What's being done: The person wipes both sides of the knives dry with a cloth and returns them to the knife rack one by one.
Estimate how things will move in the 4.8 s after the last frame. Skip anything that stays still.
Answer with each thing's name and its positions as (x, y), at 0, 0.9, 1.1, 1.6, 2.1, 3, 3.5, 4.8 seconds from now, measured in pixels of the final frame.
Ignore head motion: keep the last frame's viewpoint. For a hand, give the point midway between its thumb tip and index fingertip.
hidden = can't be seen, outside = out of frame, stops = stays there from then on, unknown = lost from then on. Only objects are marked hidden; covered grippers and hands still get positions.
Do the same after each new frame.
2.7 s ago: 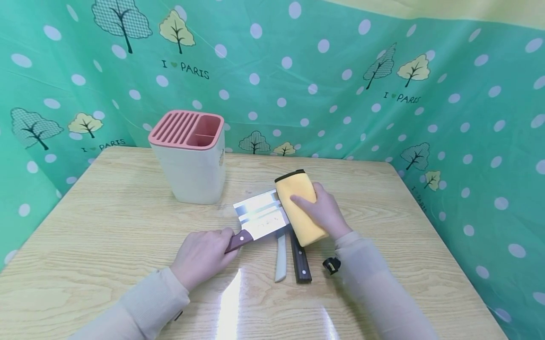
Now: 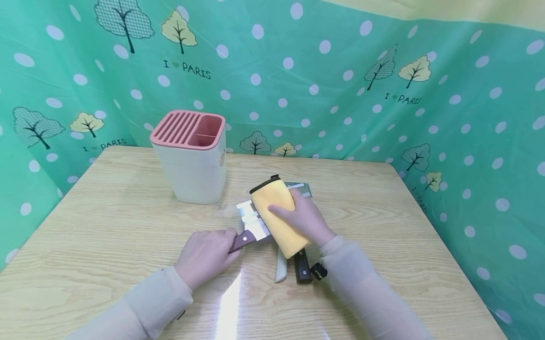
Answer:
steel cleaver with brown handle: hidden (273, 218) (273, 218) (273, 219) (273, 219) (270, 201) (271, 202) (263, 208)
yellow cloth with black trim: (279, 215) (274, 220) (271, 221) (267, 222) (266, 224) (277, 202) (279, 201) (275, 208)
right hand: (272, 202) (265, 208) (263, 208) (258, 210) (255, 212) (269, 187) (271, 186) (268, 194)

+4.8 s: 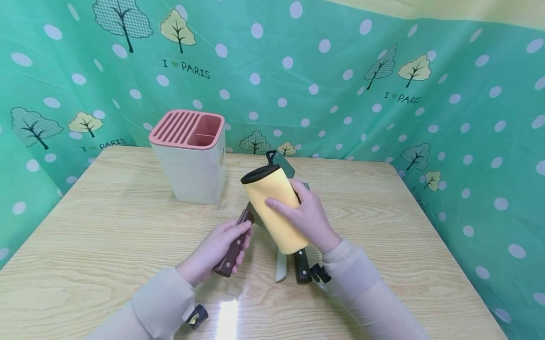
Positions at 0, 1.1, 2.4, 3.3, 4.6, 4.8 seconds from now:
left hand: (248, 230) (249, 234) (247, 236) (248, 238) (246, 247) (246, 247)
right hand: (268, 194) (263, 199) (262, 204) (265, 202) (274, 194) (275, 194)

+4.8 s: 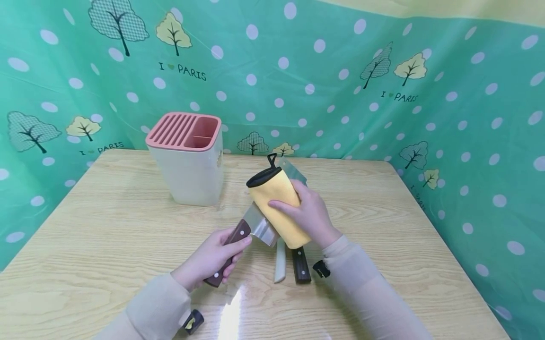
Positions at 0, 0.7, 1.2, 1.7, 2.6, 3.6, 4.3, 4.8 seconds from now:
yellow cloth with black trim: (278, 207) (283, 204) (286, 202) (289, 198) (295, 194) (305, 190) (312, 191) (316, 191)
right hand: (272, 194) (277, 193) (280, 190) (282, 185) (288, 182) (300, 178) (308, 179) (311, 178)

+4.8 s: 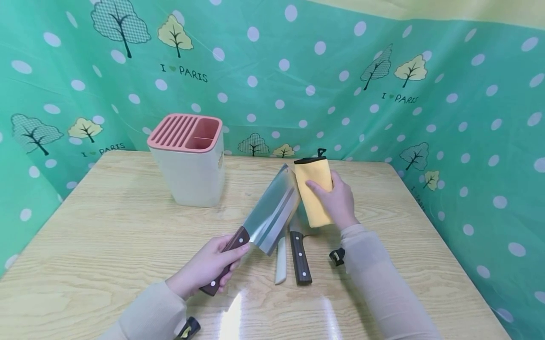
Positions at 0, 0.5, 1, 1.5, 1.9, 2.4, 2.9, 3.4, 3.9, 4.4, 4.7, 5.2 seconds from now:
yellow cloth with black trim: (316, 192) (315, 192) (311, 193) (305, 193) (305, 194) (302, 195) (299, 199) (297, 201) (294, 204) (291, 206) (289, 208) (285, 209)
right hand: (312, 179) (311, 179) (304, 181) (298, 182) (297, 184) (293, 184) (290, 189) (287, 191) (285, 194) (281, 196) (278, 199) (276, 202)

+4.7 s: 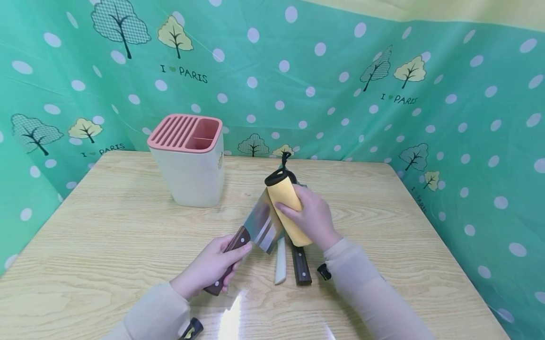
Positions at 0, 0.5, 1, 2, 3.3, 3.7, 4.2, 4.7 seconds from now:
yellow cloth with black trim: (288, 208) (284, 210) (283, 211) (278, 215) (272, 220) (270, 221) stops
right hand: (277, 199) (275, 202) (273, 204) (268, 211) (260, 217) (259, 218) (257, 221) (256, 223)

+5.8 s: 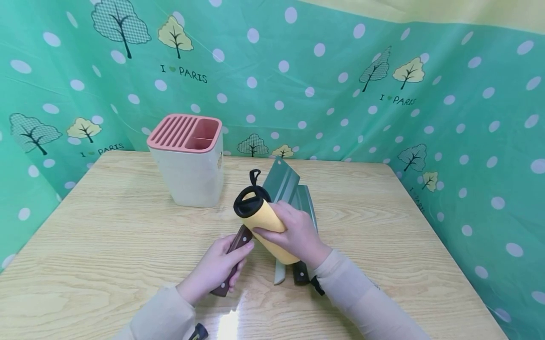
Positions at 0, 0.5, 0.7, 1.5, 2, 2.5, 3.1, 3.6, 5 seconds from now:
yellow cloth with black trim: (267, 225) (267, 225) (269, 223) (272, 220) (273, 219) (275, 217) (276, 215) (278, 212) (286, 203)
right hand: (255, 223) (258, 221) (259, 218) (262, 215) (263, 213) (266, 212) (268, 210) (271, 207) (278, 196)

